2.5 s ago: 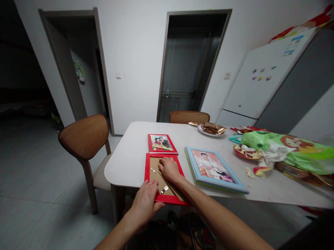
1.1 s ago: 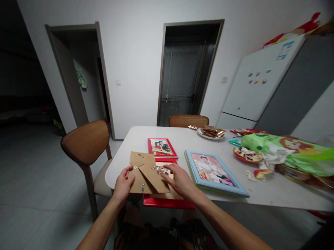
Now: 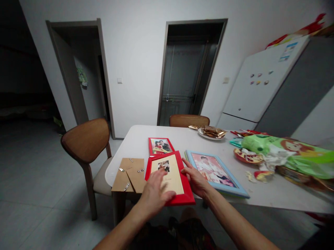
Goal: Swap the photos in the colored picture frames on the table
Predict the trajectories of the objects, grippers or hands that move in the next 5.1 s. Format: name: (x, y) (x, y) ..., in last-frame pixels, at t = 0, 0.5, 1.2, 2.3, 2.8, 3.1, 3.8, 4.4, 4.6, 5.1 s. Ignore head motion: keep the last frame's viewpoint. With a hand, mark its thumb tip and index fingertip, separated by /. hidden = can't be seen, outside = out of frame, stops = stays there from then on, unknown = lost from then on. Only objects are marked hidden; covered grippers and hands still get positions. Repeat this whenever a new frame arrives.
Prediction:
brown backing board: (129, 175) (129, 175) (129, 175) (129, 175) (129, 175) (129, 175) (127, 173) (130, 170) (147, 173) (165, 178)
purple wedding photo with cream back: (166, 175) (162, 165) (143, 175) (152, 160) (170, 177) (167, 176) (163, 179) (163, 173) (163, 173) hidden
left hand: (169, 189)/(165, 172) (163, 182)/(166, 166) (129, 185)/(126, 176) (148, 167)/(151, 161) (153, 185)/(153, 173) (157, 194)/(157, 182) (146, 199)/(146, 180) (124, 188)/(125, 177) (144, 193)/(144, 179) (159, 193)/(158, 192)
right hand: (181, 171)/(181, 157) (178, 171)/(179, 159) (179, 177)/(178, 173) (163, 163)/(159, 162) (178, 169)/(172, 163) (176, 168)/(170, 165) (169, 170)/(171, 164) (138, 187)/(136, 171) (162, 189)/(155, 174) (176, 194)/(169, 181)

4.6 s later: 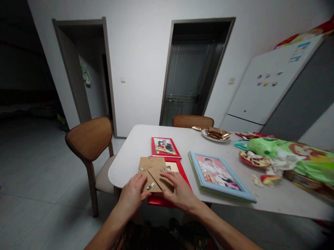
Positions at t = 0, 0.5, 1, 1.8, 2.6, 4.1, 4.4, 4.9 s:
red picture frame: (170, 181) (170, 181) (170, 180) (169, 181) (168, 180) (178, 160) (194, 154) (219, 169)
brown backing board: (153, 174) (170, 178) (169, 179) (170, 180) (166, 178) (180, 160) hidden hidden
purple wedding photo with cream back: (173, 171) hidden hidden hidden hidden hidden (200, 152) (219, 168)
left hand: (147, 192)/(148, 179) (162, 194)/(161, 192) (166, 207)/(161, 190) (166, 205)/(160, 190) (166, 207)/(161, 191) (180, 175)/(177, 173) (191, 158)/(181, 146) (204, 180)/(200, 169)
right hand: (166, 190)/(159, 175) (180, 195)/(173, 182) (177, 176)/(177, 176) (171, 198)/(164, 197) (159, 177)/(154, 177) (173, 170)/(163, 169) (201, 164)/(200, 156) (235, 170)/(232, 165)

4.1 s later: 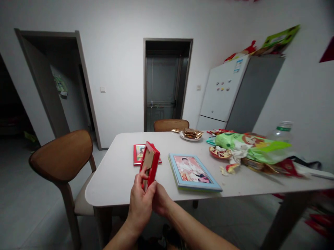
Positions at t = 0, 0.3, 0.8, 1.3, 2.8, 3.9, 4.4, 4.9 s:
red picture frame: (150, 167) (165, 158) (191, 168) stops
purple wedding photo with cream back: hidden (168, 156) (191, 166) stops
red picture frame: (142, 154) (142, 154) (142, 154) (145, 154) (135, 177) (142, 181) stops
brown backing board: hidden hidden hidden hidden (133, 176) (140, 181) stops
left hand: (152, 180)/(150, 179) (161, 162)/(152, 152) (180, 181)/(177, 171) (146, 176)/(144, 167) (127, 192)/(121, 180) (135, 206)/(137, 195) (135, 208)/(137, 198) (135, 209)/(137, 196)
right hand: (149, 176)/(141, 178) (175, 166)/(175, 159) (205, 166)/(203, 161) (149, 168)/(146, 161) (145, 188)/(143, 181) (154, 177)/(154, 182) (138, 178)/(138, 181) (138, 170)/(140, 170)

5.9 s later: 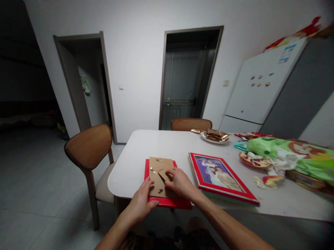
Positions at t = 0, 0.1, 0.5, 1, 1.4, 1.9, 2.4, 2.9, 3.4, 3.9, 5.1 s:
brown backing board: (162, 177) (160, 173) (132, 177) (131, 180) (125, 179) (125, 179) (125, 179) (125, 179) (125, 179) (125, 179) (129, 181)
photo of couple in red dress and dark suit: hidden hidden (163, 180) (164, 180) (161, 174) (138, 176) (142, 179) (141, 176) (152, 167) (167, 179) (162, 180)
left hand: (155, 200)/(155, 182) (153, 189)/(151, 174) (124, 179)/(125, 171) (124, 181)/(122, 171) (171, 190)/(172, 173) (128, 179)/(126, 172) (129, 187)/(129, 179) (145, 196)/(147, 178) (145, 171)/(146, 164) (152, 187)/(152, 177) (130, 203)/(130, 182)
right hand: (167, 180)/(165, 176) (164, 178)/(162, 174) (173, 177)/(173, 170) (179, 177)/(178, 167) (172, 172)/(176, 159) (179, 177)/(178, 169) (178, 180)/(177, 175) (152, 175)/(153, 164) (161, 171)/(159, 166) (178, 174)/(172, 166) (160, 178)/(159, 171)

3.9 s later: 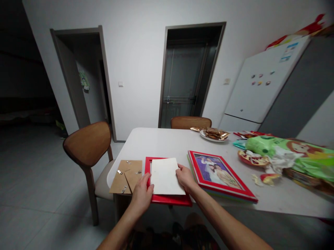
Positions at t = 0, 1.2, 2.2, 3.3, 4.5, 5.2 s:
brown backing board: (127, 176) (129, 177) (163, 179) (164, 179) (164, 177) (163, 180)
left hand: (152, 184)/(152, 174) (129, 199)/(129, 179) (157, 195)/(157, 185) (161, 204)/(157, 189) (160, 200)/(155, 188) (159, 207)/(154, 185)
right hand: (177, 171)/(172, 164) (160, 175)/(159, 168) (176, 190)/(171, 180) (172, 176)/(173, 179) (164, 203)/(159, 190) (154, 178)/(151, 177)

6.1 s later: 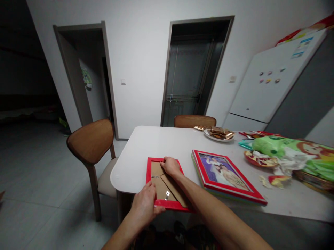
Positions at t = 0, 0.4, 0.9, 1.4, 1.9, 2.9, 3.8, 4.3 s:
red picture frame: (225, 174) (225, 174) (225, 174) (225, 174) (225, 174) (170, 157) hidden hidden
red picture frame: (168, 183) (169, 184) (165, 165) (205, 152) (227, 170) (170, 145) (176, 145) (176, 145)
brown backing board: (166, 181) (167, 182) (164, 163) hidden hidden hidden hidden hidden
photo of couple in red dress and dark suit: hidden hidden hidden (207, 151) (227, 168) (169, 144) (175, 141) (175, 141)
green picture frame: (229, 198) (229, 198) (229, 198) (229, 198) (229, 198) (170, 160) (177, 163) (177, 163)
left hand: (163, 211)/(158, 188) (164, 214)/(161, 191) (166, 186)/(166, 177) (196, 157)/(182, 146) (212, 176)/(204, 165) (160, 149)/(157, 149) (179, 142)/(171, 132) (156, 130)/(169, 149)
right hand: (161, 162)/(164, 164) (164, 161)/(165, 162) (181, 161)/(178, 159) (220, 158)/(220, 151) (247, 173)/(239, 168) (181, 149)/(179, 147) (181, 147)/(178, 132) (185, 131)/(181, 151)

